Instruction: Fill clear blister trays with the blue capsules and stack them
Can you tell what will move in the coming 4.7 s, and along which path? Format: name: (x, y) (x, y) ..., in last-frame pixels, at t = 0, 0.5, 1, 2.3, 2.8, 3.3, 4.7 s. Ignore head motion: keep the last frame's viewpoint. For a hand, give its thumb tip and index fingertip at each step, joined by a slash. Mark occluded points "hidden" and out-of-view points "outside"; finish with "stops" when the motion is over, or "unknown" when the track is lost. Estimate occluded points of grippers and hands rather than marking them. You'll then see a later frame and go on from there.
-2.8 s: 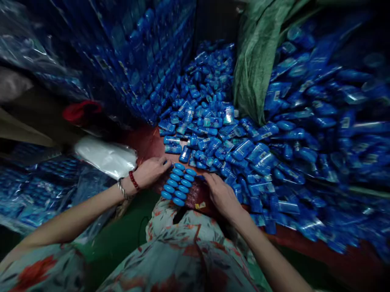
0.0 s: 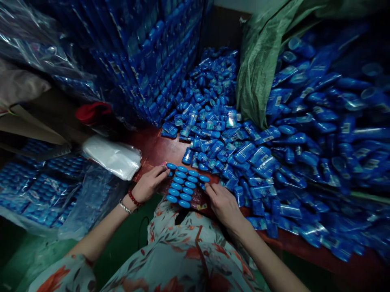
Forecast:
left hand: (163, 177)/(172, 172) (168, 177)/(174, 178) (166, 141)/(172, 136) (164, 181)/(172, 177) (161, 183)/(173, 178) (159, 180)/(169, 174) (160, 185)/(169, 180)
right hand: (211, 191)/(204, 186) (204, 189)/(199, 184) (199, 160)/(193, 160) (204, 193)/(197, 188) (203, 192)/(197, 186) (202, 187)/(198, 179) (206, 203)/(197, 196)

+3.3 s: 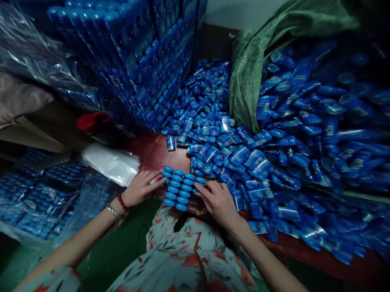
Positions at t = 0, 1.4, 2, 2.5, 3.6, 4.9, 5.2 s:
blue capsule: hidden hidden hidden hidden hidden (217, 154) (221, 174)
left hand: (157, 184)/(167, 178) (158, 189)/(167, 185) (160, 179)/(168, 171) (188, 148)/(188, 144) (157, 197)/(165, 195) (205, 152)/(205, 146) (167, 162)/(171, 157)
right hand: (200, 190)/(195, 182) (204, 207)/(196, 200) (217, 185)/(209, 175) (219, 163)/(213, 154) (207, 218)/(199, 207) (218, 162)/(213, 159) (232, 182)/(223, 172)

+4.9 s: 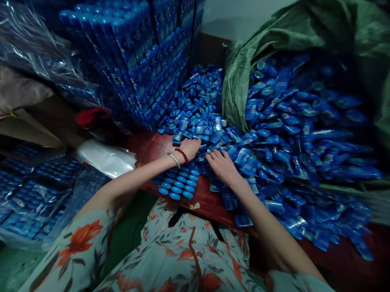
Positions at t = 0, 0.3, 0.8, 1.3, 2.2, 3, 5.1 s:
blue capsule: hidden (168, 155) (152, 187) (152, 187) (146, 192) (149, 184) hidden
blue capsule: (210, 152) (212, 169) (186, 203) (188, 203) (198, 209) (189, 201) hidden
left hand: (198, 150)/(199, 145) (164, 156)/(167, 152) (147, 192)/(153, 185) (144, 197)/(154, 189) (147, 198)/(147, 185) (144, 192)/(156, 187) (183, 163)/(179, 130)
right hand: (211, 159)/(207, 156) (223, 176)/(215, 167) (194, 208)/(187, 204) (197, 213)/(190, 209) (201, 215)/(202, 205) (196, 205)/(195, 197) (202, 174)/(198, 161)

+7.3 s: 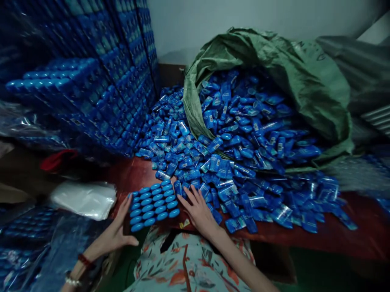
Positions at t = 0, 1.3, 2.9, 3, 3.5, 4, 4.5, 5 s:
clear blister tray of blue capsules: (154, 205) (177, 211) (129, 176) (74, 137) (25, 64) (33, 56) stops
left hand: (137, 231)/(129, 193) (156, 212)/(150, 189) unknown
right hand: (190, 206)/(179, 194) (209, 189)/(210, 183) (158, 167)/(157, 143) (107, 111)/(109, 78) (46, 26)/(62, 23) (91, 58)/(95, 71) (93, 75)/(103, 71) (239, 186)/(235, 173)

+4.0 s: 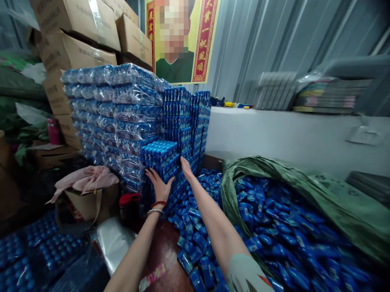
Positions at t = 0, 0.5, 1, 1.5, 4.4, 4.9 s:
left hand: (173, 176)/(149, 168) (170, 174)/(152, 165) (182, 263)/(178, 234) outside outside/(192, 283) unknown
right hand: (181, 155)/(178, 158) (179, 162)/(181, 159) outside outside unknown

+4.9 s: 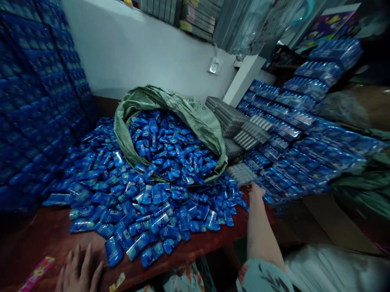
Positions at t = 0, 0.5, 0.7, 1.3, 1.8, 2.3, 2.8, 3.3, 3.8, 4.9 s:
empty clear blister tray: (242, 174) (146, 245) outside outside outside stops
blue capsule: hidden hidden hidden hidden hidden hidden (53, 248) (34, 258) (50, 238) (71, 248)
blue capsule: hidden hidden hidden hidden hidden (141, 232) outside (119, 235) (110, 249) (110, 251)
right hand: (253, 173)/(255, 172) (168, 225)/(172, 221) (101, 265)/(105, 254) (134, 240)/(133, 235) (123, 239)/(122, 235) (135, 240)/(144, 225) outside/(90, 285) (114, 242)/(113, 233) (109, 244)/(121, 230) (117, 252)/(114, 245)

